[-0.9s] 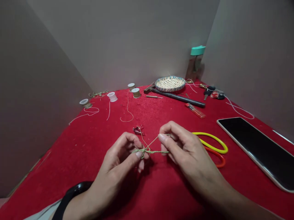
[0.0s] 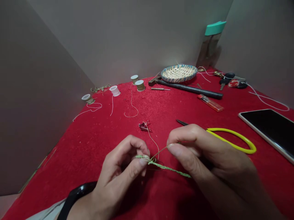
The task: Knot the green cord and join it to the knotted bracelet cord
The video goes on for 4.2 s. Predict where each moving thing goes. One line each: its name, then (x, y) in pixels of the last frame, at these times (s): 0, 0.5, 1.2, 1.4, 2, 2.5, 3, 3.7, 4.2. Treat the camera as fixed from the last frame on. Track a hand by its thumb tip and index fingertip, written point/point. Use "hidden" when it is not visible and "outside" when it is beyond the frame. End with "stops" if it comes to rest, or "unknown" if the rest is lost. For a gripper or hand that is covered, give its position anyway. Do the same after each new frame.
green braided bracelet cord: (161, 166) (163, 164) (158, 166) (156, 165) (164, 172) (168, 170) (165, 165) (147, 161) (142, 153)
left hand: (153, 155)/(150, 161) (150, 166)/(153, 170) (157, 159)/(151, 159) (157, 157)/(154, 160) (158, 167)/(160, 176) (163, 152)/(161, 150) (156, 146)/(159, 155) (130, 135)/(138, 151) (122, 132)/(119, 140)
right hand: (169, 143)/(168, 159) (174, 135)/(172, 147) (157, 145)/(157, 150) (153, 154)/(154, 159) (174, 131)/(171, 142) (169, 139)/(167, 153) (170, 139)/(161, 131) (170, 157)/(155, 145) (167, 152)/(164, 168)

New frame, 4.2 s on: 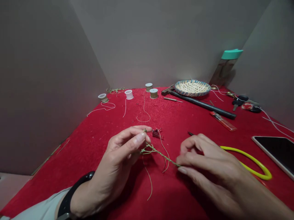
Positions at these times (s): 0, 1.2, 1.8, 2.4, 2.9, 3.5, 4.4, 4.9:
green braided bracelet cord: (163, 156) (188, 147) (205, 151) (184, 171) (171, 158) (175, 153) (174, 159) (176, 163)
left hand: (151, 133)/(146, 140) (151, 132)/(145, 135) (149, 110)/(143, 109) (160, 131)/(157, 141) (167, 141)/(162, 160) (166, 147)/(162, 165) (158, 132)/(163, 143) (157, 129)/(161, 143)
right hand: (184, 160)/(180, 175) (209, 145)/(216, 148) (227, 128)/(233, 132) (185, 130)/(179, 142) (171, 151)/(170, 162) (179, 150)/(176, 155) (184, 142)/(188, 149) (182, 137)/(188, 142)

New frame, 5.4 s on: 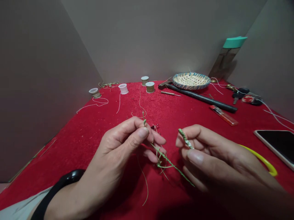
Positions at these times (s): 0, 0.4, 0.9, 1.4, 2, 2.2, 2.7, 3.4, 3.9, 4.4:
green braided bracelet cord: (177, 169) (175, 168) (162, 157) (165, 160) (164, 161) (165, 162) (171, 159) (174, 158) (173, 155) (172, 157)
left hand: (155, 125)/(161, 142) (154, 125)/(159, 142) (154, 128)/(158, 147) (154, 129)/(154, 149) (158, 134)/(161, 153) (157, 133)/(159, 154) (156, 134)/(158, 154) (179, 154)/(166, 152) (179, 165)/(167, 161) (173, 162)/(169, 166)
right hand: (172, 149)/(177, 150) (170, 144)/(172, 150) (158, 162)/(166, 168) (159, 155)/(176, 165) (161, 162)/(164, 165) (160, 167)/(165, 168) (163, 165)/(168, 166) (165, 164)/(174, 165) (161, 157)/(175, 161) (167, 154)/(171, 167)

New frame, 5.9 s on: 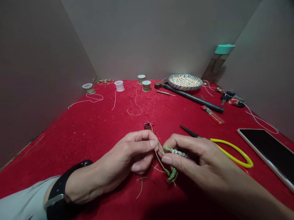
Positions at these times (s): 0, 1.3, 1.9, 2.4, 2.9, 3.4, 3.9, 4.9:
green braided bracelet cord: (172, 171) (169, 159) (163, 152) (162, 157) (164, 154) (164, 154) (162, 156) (164, 157)
left hand: (162, 141)/(157, 151) (154, 125)/(151, 146) (151, 127)/(153, 129) (157, 129)/(152, 130) (160, 131)/(156, 132) (163, 134)/(158, 136) (162, 139)/(157, 143) (162, 140)/(159, 142)
right hand: (158, 153)/(166, 167) (159, 148)/(167, 159) (163, 140)/(165, 146) (159, 140)/(165, 149) (163, 139)/(168, 147) (163, 140)/(166, 148) (162, 142)/(163, 150) (167, 135)/(164, 141)

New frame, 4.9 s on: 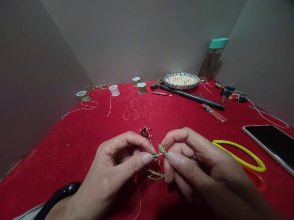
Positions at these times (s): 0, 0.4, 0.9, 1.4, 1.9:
green braided bracelet cord: (160, 174) (161, 175) (167, 176) (164, 179) (160, 179)
left hand: (156, 153)/(152, 156) (155, 149)/(150, 147) (156, 149)/(151, 151) (153, 148)/(151, 147) (154, 148)/(150, 151)
right hand: (163, 146)/(159, 152) (163, 141)/(162, 149) (170, 135)/(171, 140) (165, 137)/(165, 146) (164, 143)/(164, 151)

